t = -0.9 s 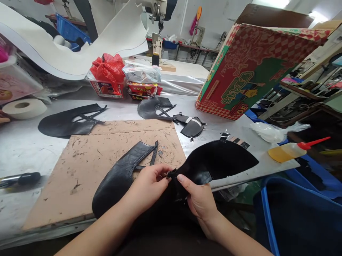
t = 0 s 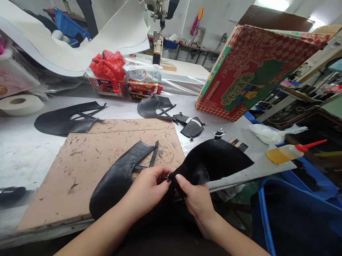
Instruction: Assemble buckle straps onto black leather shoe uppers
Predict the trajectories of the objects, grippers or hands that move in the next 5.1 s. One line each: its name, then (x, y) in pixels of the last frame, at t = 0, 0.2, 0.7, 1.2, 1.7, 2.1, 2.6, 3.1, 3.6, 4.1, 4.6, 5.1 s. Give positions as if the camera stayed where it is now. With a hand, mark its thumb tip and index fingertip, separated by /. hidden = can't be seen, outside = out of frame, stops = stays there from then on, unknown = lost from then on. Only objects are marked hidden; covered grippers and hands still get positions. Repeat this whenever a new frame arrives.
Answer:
black leather shoe upper with crossed straps: (118, 178) (117, 177) (116, 178) (117, 176) (117, 178) (116, 179) (139, 148) (140, 151) (146, 165) (148, 164) (147, 162) (142, 157)
black leather heel piece with buckles: (211, 161) (209, 162) (200, 158) (195, 155) (192, 155) (179, 168) (154, 188) (162, 207) (146, 215) (145, 216) (145, 213) (148, 204)
left hand: (173, 180)/(179, 181) (171, 186)/(179, 182) (175, 172)/(173, 180) (176, 169)/(170, 171) (174, 166)/(167, 168) (178, 171)/(172, 175) (122, 197)/(138, 190) (150, 209)/(160, 219) (134, 213)/(133, 226) (135, 205)/(131, 220) (137, 202)/(137, 208) (132, 191)/(135, 198)
right hand: (177, 175)/(179, 168) (175, 176)/(176, 173) (176, 181)/(175, 165) (176, 176)/(174, 167) (175, 185)/(177, 168) (170, 191)/(171, 182) (185, 184)/(186, 187) (159, 175)/(158, 177) (152, 190)/(143, 195) (154, 193)/(146, 201) (153, 193)/(146, 201) (150, 201)/(153, 196)

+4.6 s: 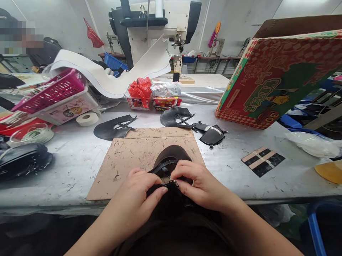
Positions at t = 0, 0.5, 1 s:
black leather shoe upper with crossed straps: (171, 158) (167, 153) (172, 150)
black leather heel piece with buckles: (170, 196) (173, 189) (172, 186)
left hand: (164, 186)/(164, 193) (161, 177)/(163, 183) (163, 181)/(164, 189)
right hand: (176, 182)/(171, 186) (173, 187)/(176, 184) (177, 176)/(182, 188)

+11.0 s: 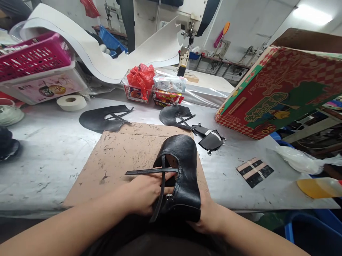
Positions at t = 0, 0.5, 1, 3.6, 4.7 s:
black leather shoe upper with crossed straps: (181, 160) (154, 174) (151, 161) hidden hidden
black leather heel piece with buckles: (183, 210) (159, 204) (147, 200) hidden hidden
black leather shoe upper with crossed straps: (174, 116) (174, 116) (174, 116) (174, 116) (139, 156)
black leather heel piece with buckles: (212, 141) (212, 141) (212, 141) (212, 141) (247, 139)
left hand: (162, 205)/(179, 194) (172, 218)/(171, 215) (148, 197)/(155, 182) (171, 154)/(165, 156) (164, 190)/(169, 179)
right hand: (177, 210)/(165, 200) (175, 186)/(174, 199) (165, 203)/(171, 194) (230, 144)/(230, 144) (251, 147)/(258, 140)

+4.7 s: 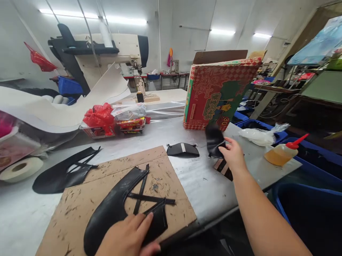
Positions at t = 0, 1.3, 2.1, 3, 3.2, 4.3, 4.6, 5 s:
black leather shoe upper with crossed straps: (115, 206) (115, 209) (125, 224) (124, 225) (123, 224) (123, 222) (122, 222) (131, 194)
black leather heel piece with buckles: (215, 139) (196, 191) (210, 192) (203, 181) (195, 181) (188, 179) (187, 180) (170, 201)
left hand: (149, 237)/(152, 219) (159, 218)/(160, 207) (178, 214)/(181, 209) (177, 216)/(181, 212) (177, 204)/(177, 216) (173, 197)/(168, 203) (175, 199)/(168, 203) (165, 224)/(162, 228)
right hand: (219, 147)/(222, 138) (186, 206)/(186, 196) (182, 208)/(185, 201) (180, 207)/(183, 198) (179, 208)/(181, 194) (176, 217)/(180, 205) (175, 224)/(177, 218) outside

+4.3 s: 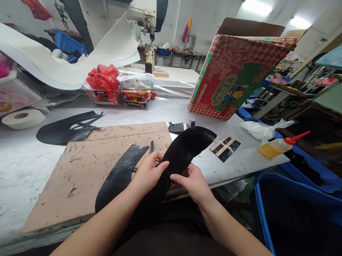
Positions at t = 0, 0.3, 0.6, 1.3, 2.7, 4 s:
black leather shoe upper with crossed straps: (120, 174) (120, 173) (130, 152) (130, 147) (139, 162) (141, 148)
black leather heel piece with buckles: (184, 151) (183, 150) (165, 164) hidden (142, 212) (145, 189)
left hand: (169, 161)/(164, 165) (171, 161)/(164, 164) (159, 177)/(156, 180) unknown
right hand: (169, 176)/(173, 169) (168, 179)/(169, 177) (163, 220)/(165, 216) (158, 165)/(159, 166) (145, 192)/(141, 199) (150, 178)/(153, 180)

